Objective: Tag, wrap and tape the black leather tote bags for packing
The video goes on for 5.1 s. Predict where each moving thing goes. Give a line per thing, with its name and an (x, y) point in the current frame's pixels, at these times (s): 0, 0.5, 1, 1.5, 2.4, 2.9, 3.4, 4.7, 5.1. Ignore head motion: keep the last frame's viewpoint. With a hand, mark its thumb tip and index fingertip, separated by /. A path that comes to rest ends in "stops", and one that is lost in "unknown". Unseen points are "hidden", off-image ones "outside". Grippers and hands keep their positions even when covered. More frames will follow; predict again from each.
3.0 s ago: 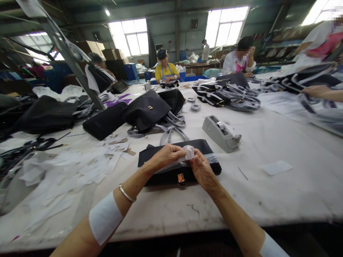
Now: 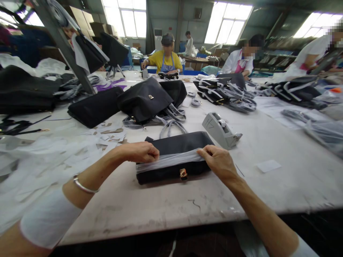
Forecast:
left hand: (152, 161)/(152, 165) (152, 158)/(154, 159) (196, 176)/(194, 155) (194, 177)/(195, 156) (192, 173)/(195, 155) stops
right hand: (198, 149)/(204, 158) (195, 150)/(201, 155) (197, 150)/(202, 156) (201, 151)/(200, 154) (233, 125)/(233, 129) (245, 145)/(248, 148) (208, 148)/(212, 153) (231, 130)/(234, 133) (247, 135)/(252, 138)

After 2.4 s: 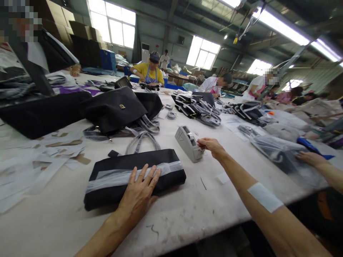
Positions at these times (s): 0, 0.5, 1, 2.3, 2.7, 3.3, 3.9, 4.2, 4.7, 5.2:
black leather tote bag: (134, 178) (134, 178) (134, 178) (134, 178) (134, 178) (134, 178) (134, 178) (134, 178) (134, 178) (142, 177)
long white tissue wrap strip: (134, 176) (139, 173) (140, 175) (136, 176) (138, 175) (140, 173) (140, 174) (141, 174) (135, 176) (147, 173)
right hand: (197, 140)/(199, 144) (208, 158)/(211, 162) (169, 165)/(174, 170) (197, 144)/(200, 147) (208, 150)/(213, 152) (202, 168)/(206, 171) (165, 176)/(173, 168) (183, 165)/(191, 162) (145, 159)/(151, 150) (170, 155)/(173, 150)

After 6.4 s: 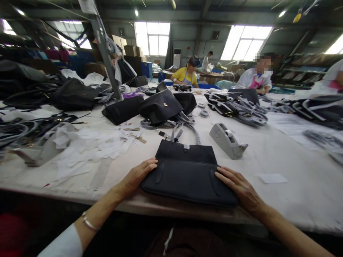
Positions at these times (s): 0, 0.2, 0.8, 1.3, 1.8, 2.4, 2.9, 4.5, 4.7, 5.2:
black leather tote bag: (186, 173) (187, 178) (188, 183) (185, 181) (187, 174) stops
coiled plastic-wrapped shoulder strap: (204, 114) (204, 114) (204, 114) (204, 114) (204, 114) (204, 114) (204, 114) (183, 138) (182, 140) (183, 142)
left hand: (147, 172)/(157, 169) (143, 172)/(155, 172) (164, 173)/(159, 180) (181, 141)/(177, 138) (172, 134)/(178, 131) (178, 125)/(179, 125) (178, 129)/(177, 129) unknown
right hand: (230, 184)/(217, 175) (232, 181)/(215, 175) (196, 192)/(187, 175) (196, 164)/(192, 165) (184, 129)/(185, 124) (185, 127)/(183, 124) (182, 129)/(183, 130) (187, 137)/(183, 136) (185, 137)/(184, 138) (183, 136)/(186, 136)

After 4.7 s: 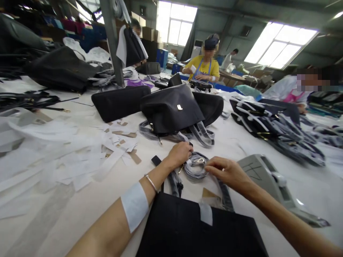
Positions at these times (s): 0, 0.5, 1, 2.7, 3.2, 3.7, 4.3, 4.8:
small white paper strip: hidden hidden hidden (123, 149) (121, 150) (182, 138) (200, 156) hidden
right hand: (205, 170)/(203, 171) (200, 164)/(204, 163) (197, 159)/(198, 154) (174, 167)/(182, 175) (136, 153)/(131, 153) (184, 150)/(187, 151) (203, 165)/(200, 166) (201, 154)/(196, 149)

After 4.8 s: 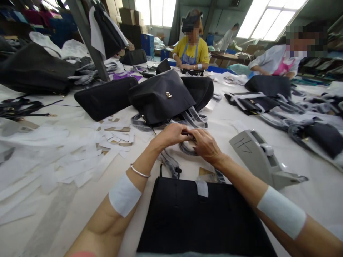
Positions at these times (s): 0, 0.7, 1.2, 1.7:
coiled plastic-wrapped shoulder strap: (189, 145) (190, 145) (192, 150) (195, 154)
left hand: (191, 136)/(189, 135) (193, 131)/(188, 136) (190, 136)/(187, 140) (190, 146)/(190, 146)
right hand: (193, 137)/(188, 133) (192, 138)/(189, 136) (193, 141)/(188, 143) (192, 142)/(192, 139)

